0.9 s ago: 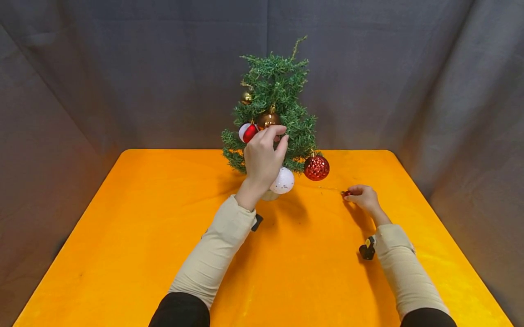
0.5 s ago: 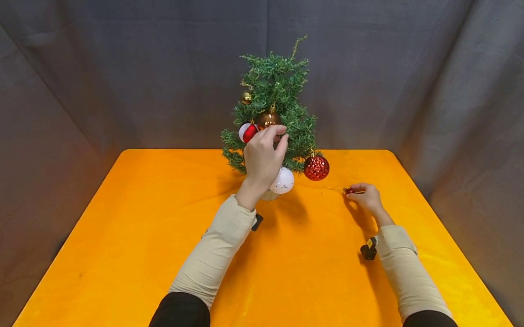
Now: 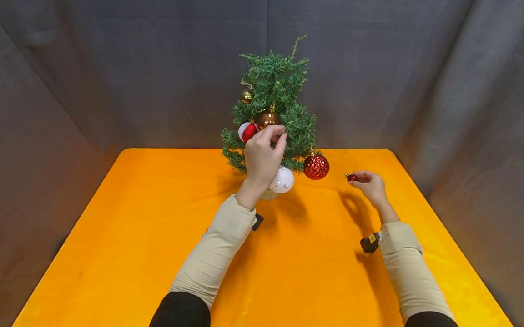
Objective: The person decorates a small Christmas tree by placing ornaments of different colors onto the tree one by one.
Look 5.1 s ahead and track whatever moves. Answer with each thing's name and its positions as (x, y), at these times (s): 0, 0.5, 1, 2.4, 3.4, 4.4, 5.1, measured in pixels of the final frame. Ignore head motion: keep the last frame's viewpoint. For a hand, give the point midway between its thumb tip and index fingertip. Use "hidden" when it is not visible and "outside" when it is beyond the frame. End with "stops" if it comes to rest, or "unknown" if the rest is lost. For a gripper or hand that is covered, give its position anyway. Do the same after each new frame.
small shiny red ball ornament: (352, 178) (351, 165) (350, 156) (333, 132) (313, 126) (310, 134) (302, 148)
right hand: (347, 177) (346, 164) (345, 156) (328, 134) (310, 129) (308, 135) (300, 150)

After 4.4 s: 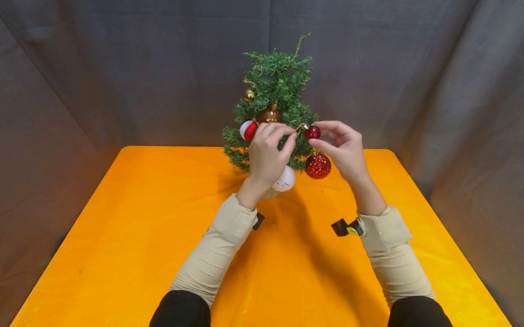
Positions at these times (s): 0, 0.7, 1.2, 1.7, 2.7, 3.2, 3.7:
small shiny red ball ornament: (313, 134) (305, 147) (291, 161) (292, 163) (291, 157) (290, 158) hidden
left hand: (294, 134) (294, 131) (296, 133) (295, 134) (285, 130) (283, 130) unknown
right hand: (310, 135) (302, 149) (295, 153) (292, 144) (295, 129) (292, 127) unknown

